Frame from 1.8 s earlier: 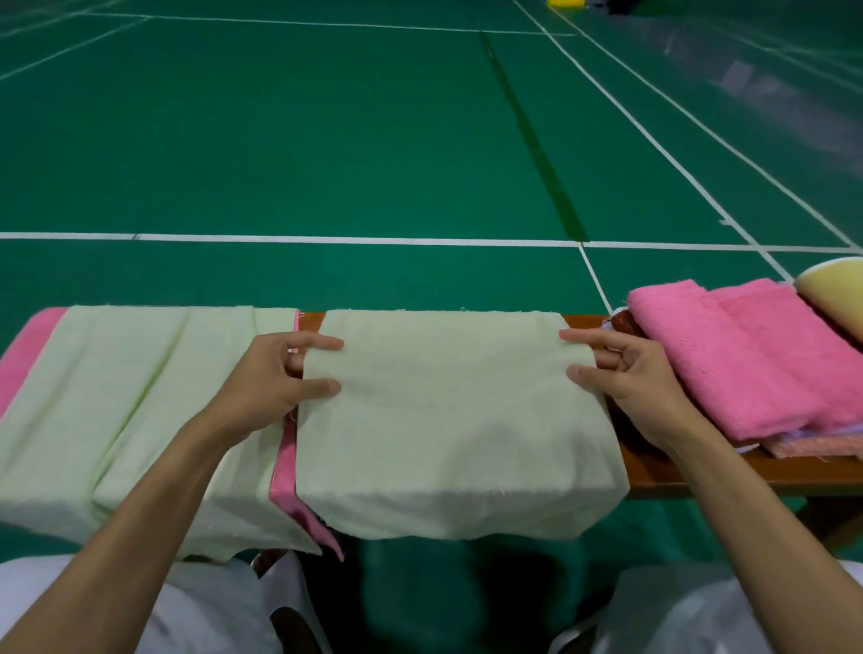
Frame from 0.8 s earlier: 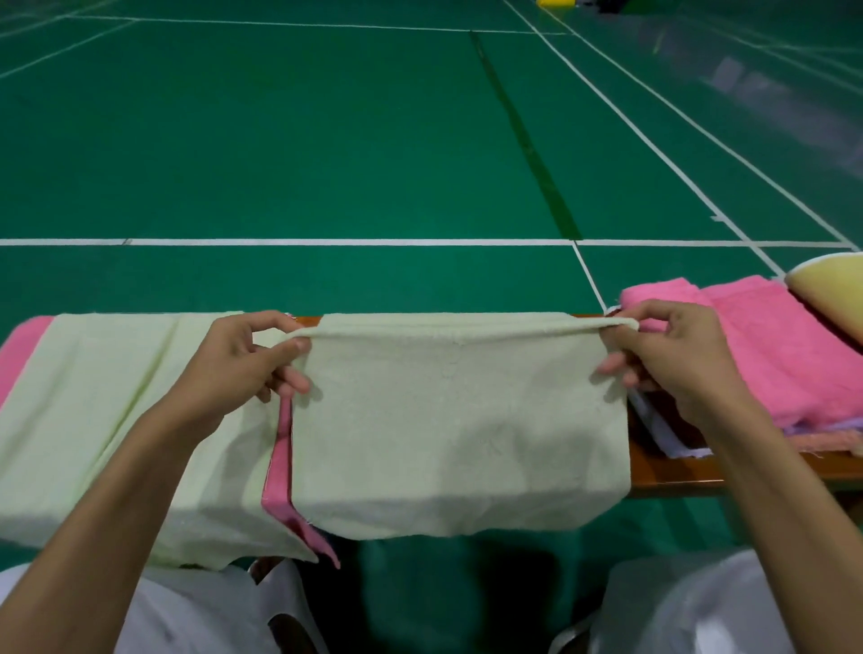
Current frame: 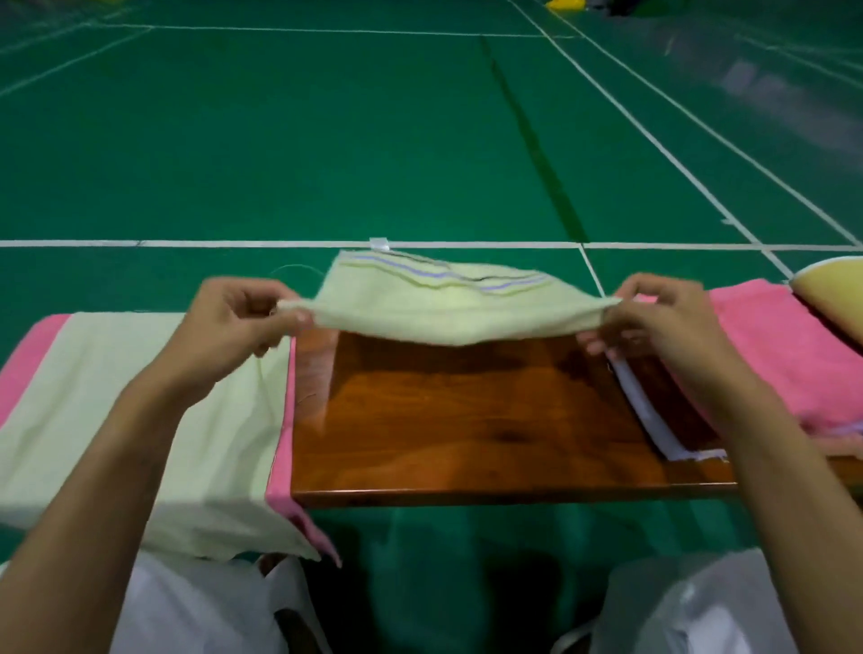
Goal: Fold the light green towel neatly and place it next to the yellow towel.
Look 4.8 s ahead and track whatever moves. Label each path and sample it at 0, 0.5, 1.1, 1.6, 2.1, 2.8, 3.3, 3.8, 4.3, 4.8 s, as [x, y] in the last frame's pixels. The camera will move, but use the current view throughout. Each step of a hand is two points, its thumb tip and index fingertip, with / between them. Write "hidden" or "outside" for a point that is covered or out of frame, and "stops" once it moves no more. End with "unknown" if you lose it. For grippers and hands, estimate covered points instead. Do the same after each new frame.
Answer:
light green striped towel: [445, 303] [457, 414] [452, 413] [461, 415] [462, 415] [458, 418] [464, 420] [457, 420] [451, 419] [454, 279]
left hand: [310, 318]/[314, 319] [297, 501]/[295, 497] [410, 364]/[399, 329] [416, 387]/[395, 330] [411, 398]/[393, 337] [359, 395]/[332, 398] [354, 397]/[346, 356] [326, 383]/[339, 360] [302, 341]/[304, 351] [295, 272]/[298, 271]
right hand: [605, 320]/[609, 313] [622, 497]/[622, 490] [507, 351]/[513, 339] [515, 374]/[527, 330] [527, 381]/[546, 337] [565, 378]/[577, 377] [575, 376]/[593, 363] [565, 381]/[554, 349] [599, 347]/[590, 341] [630, 271]/[616, 249]

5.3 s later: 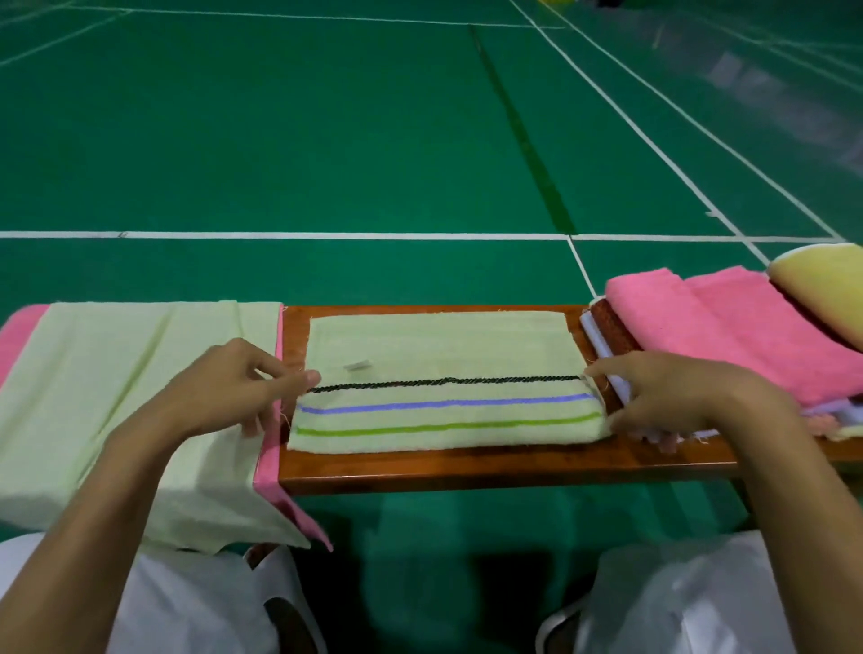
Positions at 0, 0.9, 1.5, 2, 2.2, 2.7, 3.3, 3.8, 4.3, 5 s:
light green striped towel: [445, 382] [443, 380] [446, 381] [450, 380] [458, 381] [486, 373] [428, 381] [411, 386] stops
left hand: [321, 373]/[310, 395] [409, 365]/[395, 322] [386, 362]/[373, 318] [442, 399]/[432, 346] [457, 397]/[442, 343] [373, 333]/[406, 346] [392, 366]/[404, 336] [363, 368]/[378, 339] [403, 365]/[399, 312] [394, 376]/[378, 332]
right hand: [616, 422]/[581, 372] [470, 369]/[473, 323] [511, 357]/[536, 319] [555, 363]/[583, 364] [573, 339]/[575, 318] [572, 297]/[598, 248] [478, 326]/[503, 312] [454, 350]/[465, 368] [437, 333]/[452, 301] [437, 364]/[439, 319]

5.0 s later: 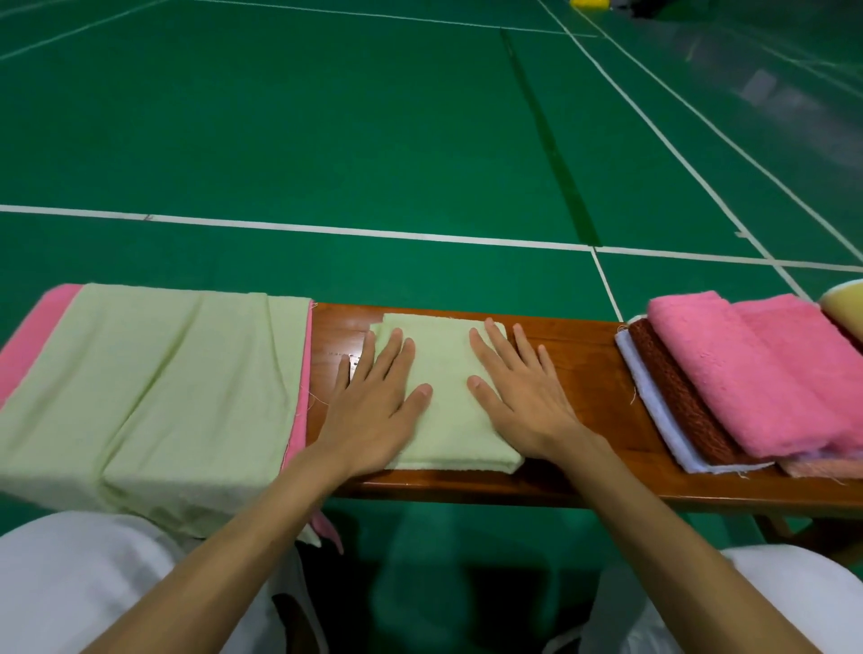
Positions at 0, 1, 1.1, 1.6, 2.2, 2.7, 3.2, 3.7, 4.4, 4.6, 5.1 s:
light green striped towel: [445, 392] [461, 399] [458, 394] [464, 388] [467, 382] [468, 389] [469, 387] [503, 372] [807, 317] outside outside
left hand: [426, 383]/[409, 335] [402, 390]/[409, 382] [401, 375]/[399, 392] [407, 361]/[390, 387] [475, 410]/[459, 351] [435, 394]/[421, 350] [419, 361]/[388, 399] [456, 349]/[438, 346] [729, 250]/[685, 240] [821, 264]/[772, 255] outside
right hand: [470, 373]/[472, 326] [511, 405]/[500, 380] [511, 380]/[502, 372] [516, 356]/[535, 373] [474, 397]/[470, 348] [518, 388]/[509, 353] [531, 352]/[546, 387] [540, 356]/[547, 349] [860, 328]/[860, 328] outside outside

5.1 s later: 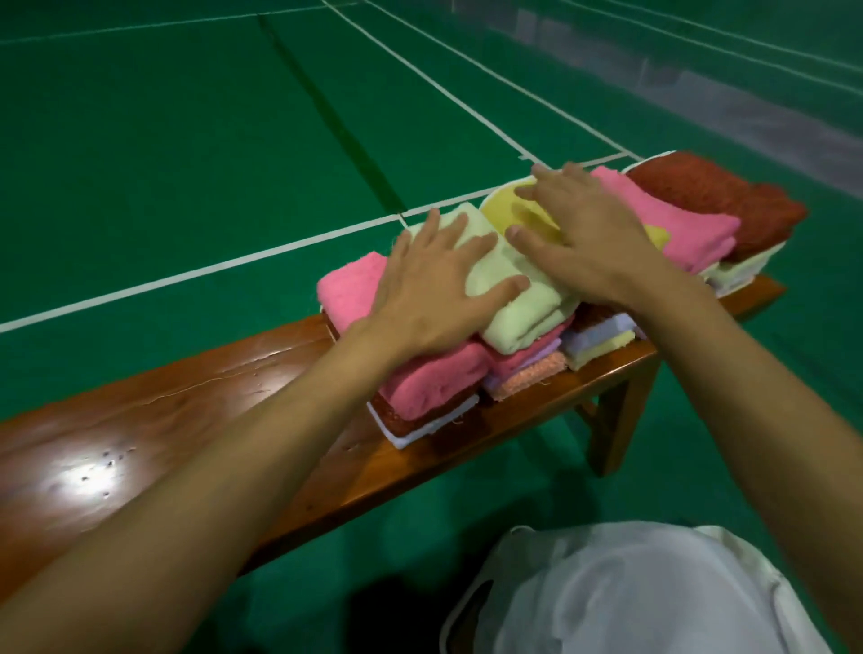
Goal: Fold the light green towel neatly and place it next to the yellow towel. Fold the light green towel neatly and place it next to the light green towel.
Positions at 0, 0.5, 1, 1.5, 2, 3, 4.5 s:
plain light green towel: outside outside outside outside outside outside [171, 496]
left hand: [521, 277]/[493, 233] [522, 279]/[501, 235] [256, 360]/[275, 285] outside outside outside [1, 437]/outside
right hand: [509, 229]/[517, 196] [508, 240]/[510, 198] [114, 268]/[154, 210] outside outside outside [273, 360]/[279, 340]

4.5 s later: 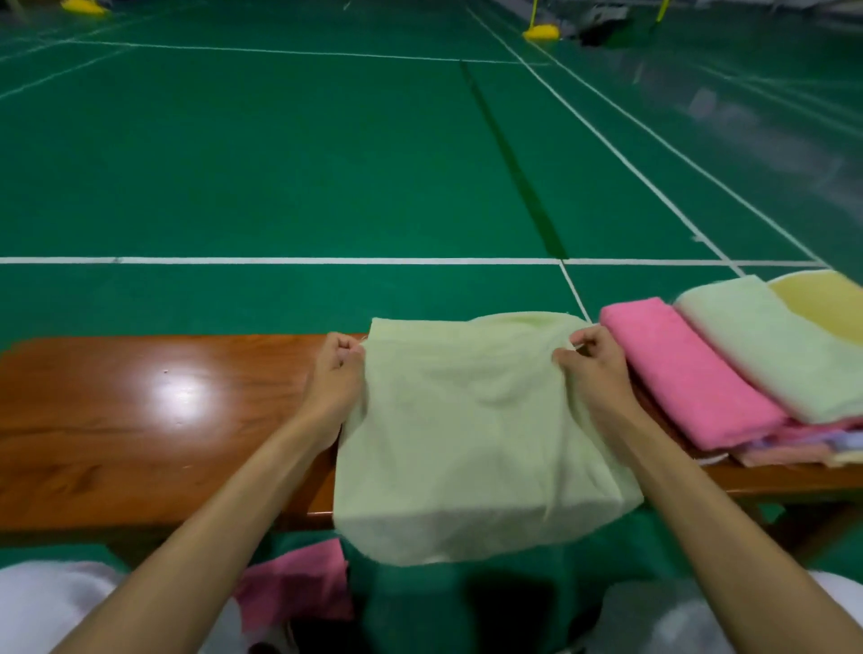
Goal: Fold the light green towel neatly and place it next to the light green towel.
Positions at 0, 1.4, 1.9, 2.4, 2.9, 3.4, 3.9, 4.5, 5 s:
plain light green towel: [472, 434] [447, 438] [442, 435] [432, 441] [433, 439] [429, 251] [432, 365] [423, 449] [427, 434]
left hand: [357, 347]/[361, 357] [372, 362]/[348, 324] [321, 390]/[312, 402] [294, 399]/[305, 375] [281, 366]/[276, 368] [288, 188]/[277, 182] [295, 399]/[289, 388] [261, 577]/[259, 568] [390, 373]/[393, 359]
right hand: [552, 358]/[569, 345] [520, 364]/[541, 330] [555, 374]/[562, 382] [554, 392]/[545, 364] [588, 331]/[571, 332] [597, 184]/[588, 182] [592, 349]/[585, 362] [573, 525]/[569, 533] [460, 383]/[464, 348]

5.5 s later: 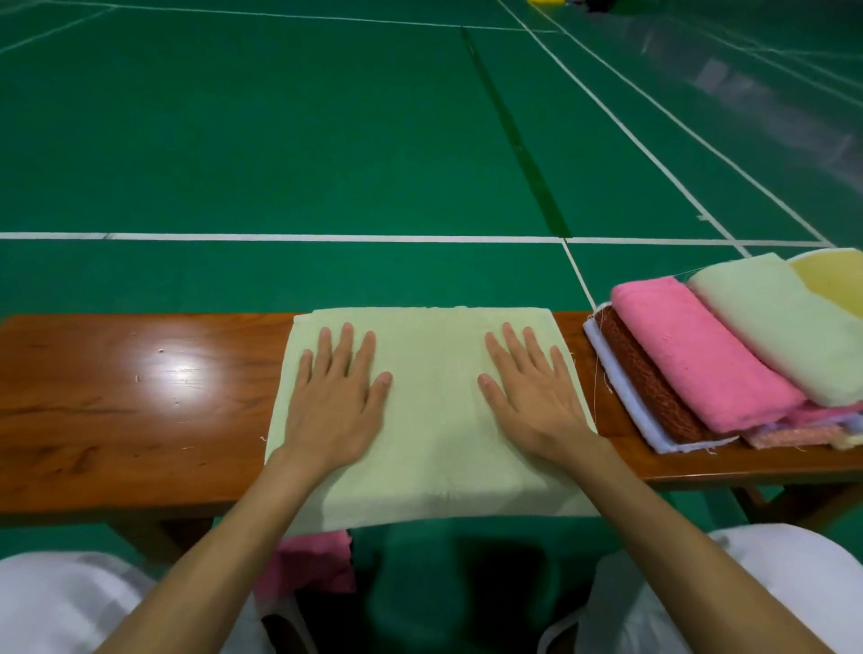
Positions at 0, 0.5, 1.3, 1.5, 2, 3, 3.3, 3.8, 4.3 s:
plain light green towel: [431, 415] [437, 416] [437, 415] [436, 418] [436, 426] [433, 384] stops
left hand: [383, 371]/[366, 328] [367, 382]/[340, 342] [310, 358]/[298, 328] [289, 373]/[300, 336] [282, 349]/[272, 351] [364, 343]/[349, 321] [429, 374]/[419, 327] [386, 369]/[366, 322] [444, 378]/[431, 332]
right hand: [486, 373]/[492, 330] [512, 365]/[522, 339] [547, 343]/[556, 315] [559, 359]/[549, 321] [597, 348]/[585, 336] [506, 362]/[519, 317] [449, 381]/[455, 334] [514, 364]/[527, 323] [538, 348]/[558, 339]

